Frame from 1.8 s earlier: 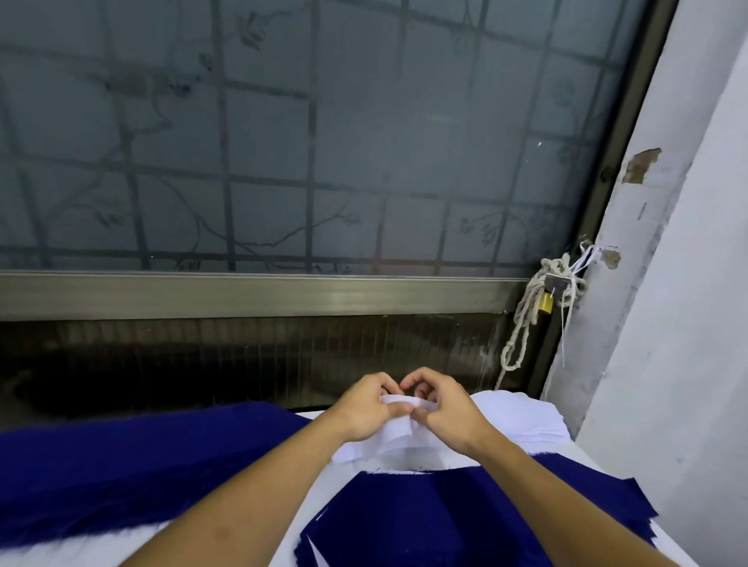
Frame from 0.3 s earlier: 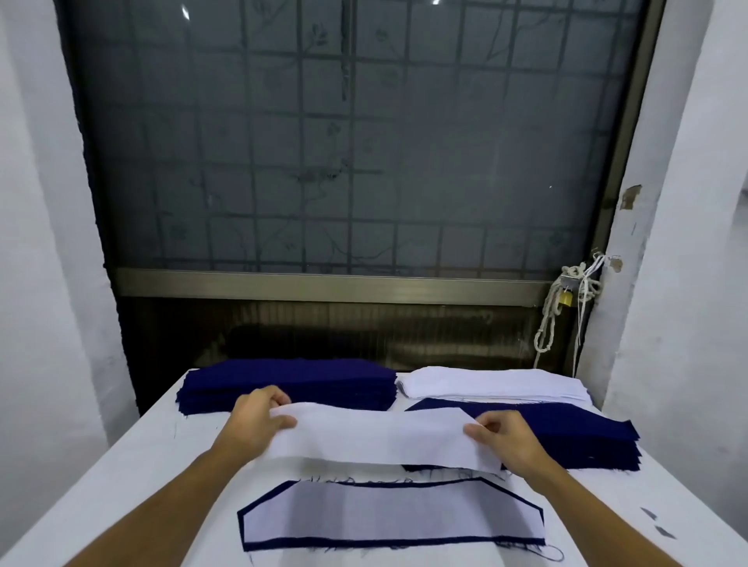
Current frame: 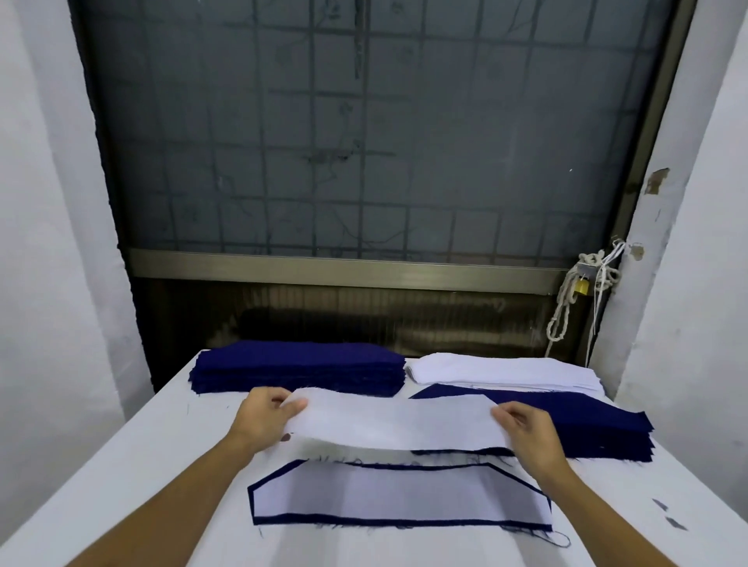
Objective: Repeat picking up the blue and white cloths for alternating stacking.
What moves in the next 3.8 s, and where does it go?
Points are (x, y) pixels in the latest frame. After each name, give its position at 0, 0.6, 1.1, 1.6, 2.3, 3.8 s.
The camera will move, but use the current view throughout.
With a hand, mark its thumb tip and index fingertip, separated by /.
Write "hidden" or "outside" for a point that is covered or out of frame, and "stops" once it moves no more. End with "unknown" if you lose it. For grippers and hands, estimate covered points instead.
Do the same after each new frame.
white cloth piece: (395, 422) (398, 493) (394, 494) (395, 496) (388, 505) (388, 505)
blue cloth piece: (302, 354) (302, 354) (302, 354) (302, 354) (302, 354) (320, 352)
left hand: (303, 400)/(294, 412) (301, 462)/(286, 481) (296, 467)/(283, 481) (291, 466)/(284, 471) (307, 346)/(302, 342) (303, 342)/(307, 336)
right hand: (492, 412)/(488, 422) (512, 471)/(513, 475) (515, 476)/(511, 478) (522, 475)/(517, 478) (427, 369)/(424, 366) (355, 339)/(357, 338)

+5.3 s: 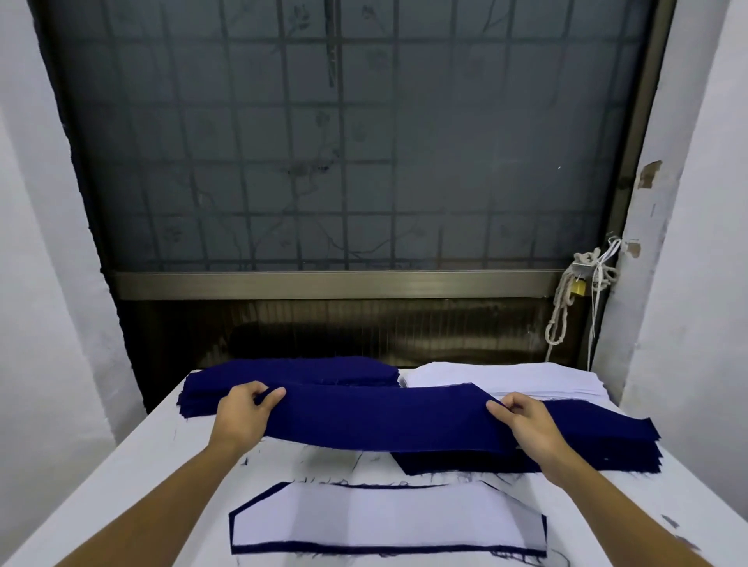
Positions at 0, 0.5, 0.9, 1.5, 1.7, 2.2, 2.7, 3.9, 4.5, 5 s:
blue cloth piece: (386, 417) (391, 492) (392, 519) (388, 521) (388, 521) (402, 509) (501, 410) (520, 420) stops
left hand: (279, 389)/(274, 394) (279, 453)/(268, 470) (273, 478)/(261, 501) (279, 487)/(260, 501) (283, 488)/(259, 512) (298, 485)/(297, 482) (400, 383)/(411, 383) (348, 371)/(347, 371) (317, 367)/(313, 369) (326, 366)/(324, 368)
right hand: (490, 402)/(498, 418) (508, 471)/(528, 496) (513, 494)/(531, 512) (497, 499)/(516, 500) (492, 498)/(513, 511) (539, 496)/(524, 482) (621, 410)/(594, 401) (489, 383)/(485, 378) (377, 360)/(375, 358) (343, 364)/(346, 351)

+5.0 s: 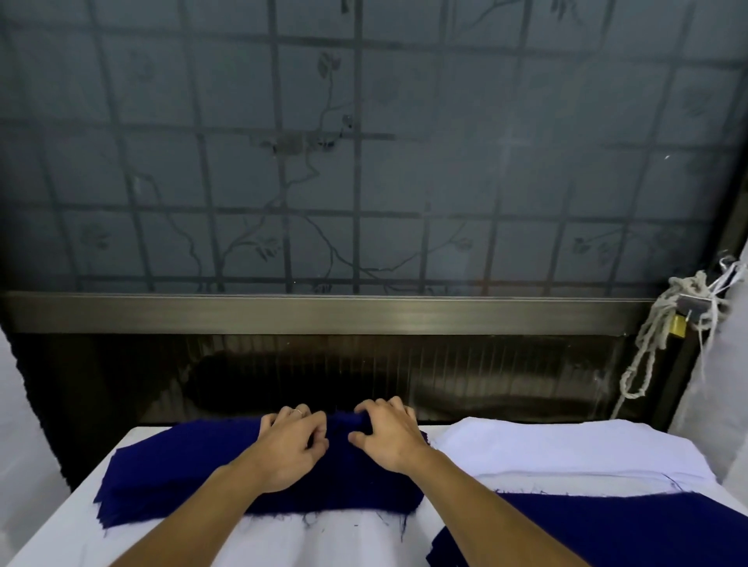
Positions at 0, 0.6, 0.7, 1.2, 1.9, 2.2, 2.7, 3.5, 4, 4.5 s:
blue cloth piece: (269, 444) (319, 435) (329, 430) (350, 453) outside outside outside outside stops
left hand: (326, 435)/(322, 440) (292, 434)/(280, 425) (270, 432)/(262, 419) (205, 439)/(214, 435) outside outside outside (404, 523)/(398, 526) (478, 437)/(466, 426) (487, 450)/(477, 447)
right hand: (350, 431)/(352, 407) (394, 417)/(398, 418) (408, 415)/(413, 415) (487, 437)/(476, 438) outside outside outside (624, 557)/outside (539, 448)/(535, 445) (519, 438)/(519, 427)

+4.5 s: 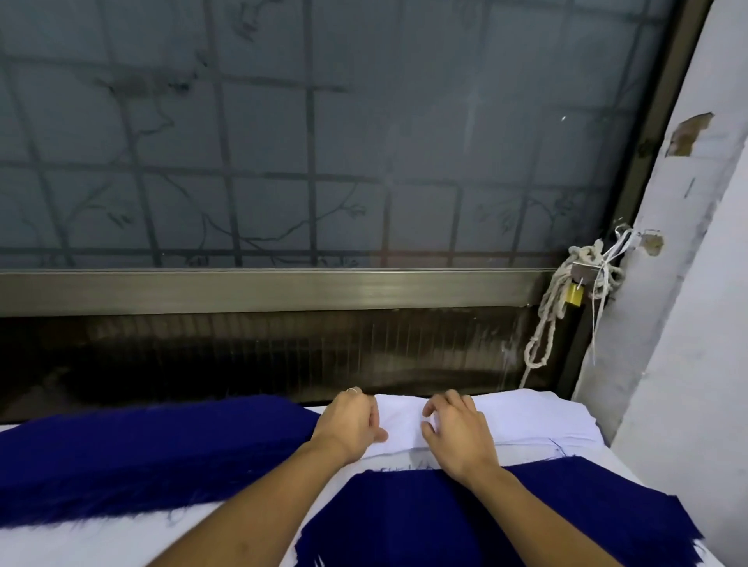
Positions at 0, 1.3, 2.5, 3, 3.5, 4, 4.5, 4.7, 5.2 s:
white cloth piece: (479, 417) (424, 424) outside outside outside outside outside stops
left hand: (385, 427)/(375, 425) (348, 348)/(339, 364) outside outside outside outside (272, 494)/(263, 501) (337, 441)/(329, 453) (380, 424)/(367, 425)
right hand: (418, 413)/(422, 403) (413, 398)/(419, 402) outside outside outside outside (473, 489)/(462, 496) (444, 444)/(440, 442) (422, 412)/(428, 412)

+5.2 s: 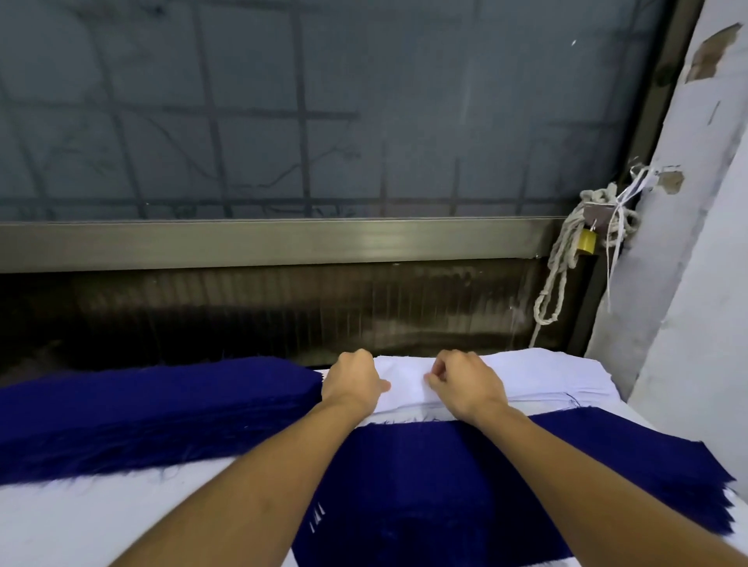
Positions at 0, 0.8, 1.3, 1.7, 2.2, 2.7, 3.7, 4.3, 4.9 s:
white cloth piece: (485, 376) (469, 365) (466, 370) (440, 342) (350, 347) (293, 485) outside outside outside
left hand: (383, 383)/(370, 385) (412, 356)/(401, 339) (382, 343)/(376, 353) (351, 308)/(343, 328) (166, 314)/(163, 337) outside outside outside (131, 383)/(121, 378)
right hand: (428, 370)/(433, 371) (417, 355)/(418, 342) (412, 348)/(408, 337) (432, 338)/(441, 353) (472, 359)/(470, 366) (458, 484)/(455, 523) outside (475, 555)/(470, 554) (302, 378)/(295, 386)

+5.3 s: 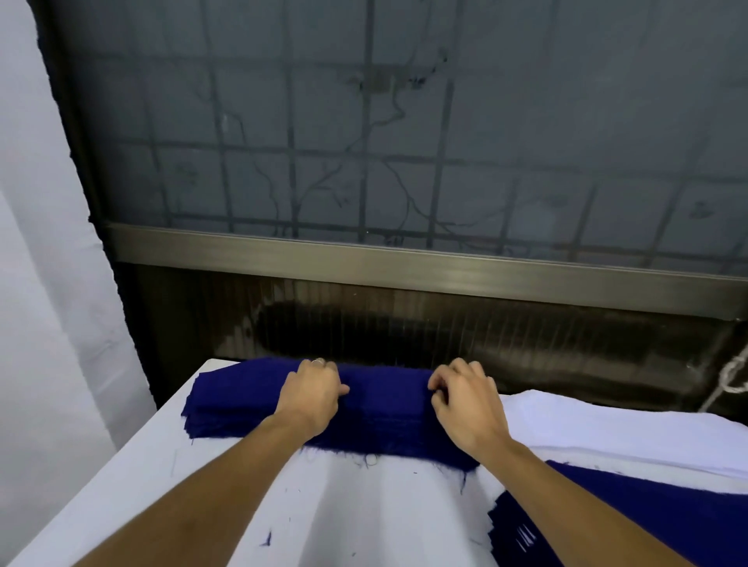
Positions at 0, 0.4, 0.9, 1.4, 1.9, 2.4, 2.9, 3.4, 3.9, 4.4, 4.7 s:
blue cloth piece: (339, 389) (343, 389) (374, 388) (435, 418) (512, 524) outside outside outside outside outside (725, 530)
left hand: (346, 381)/(337, 377) (363, 395)/(355, 394) (341, 377)/(331, 372) (289, 368)/(291, 383) (320, 459)/(325, 475) outside outside outside outside (424, 481)/(443, 488) (504, 463)/(546, 474)
right hand: (433, 384)/(426, 377) (382, 379)/(376, 370) (449, 366)/(446, 364) (578, 413)/(576, 407) (699, 495)/(683, 495) outside outside outside outside outside outside

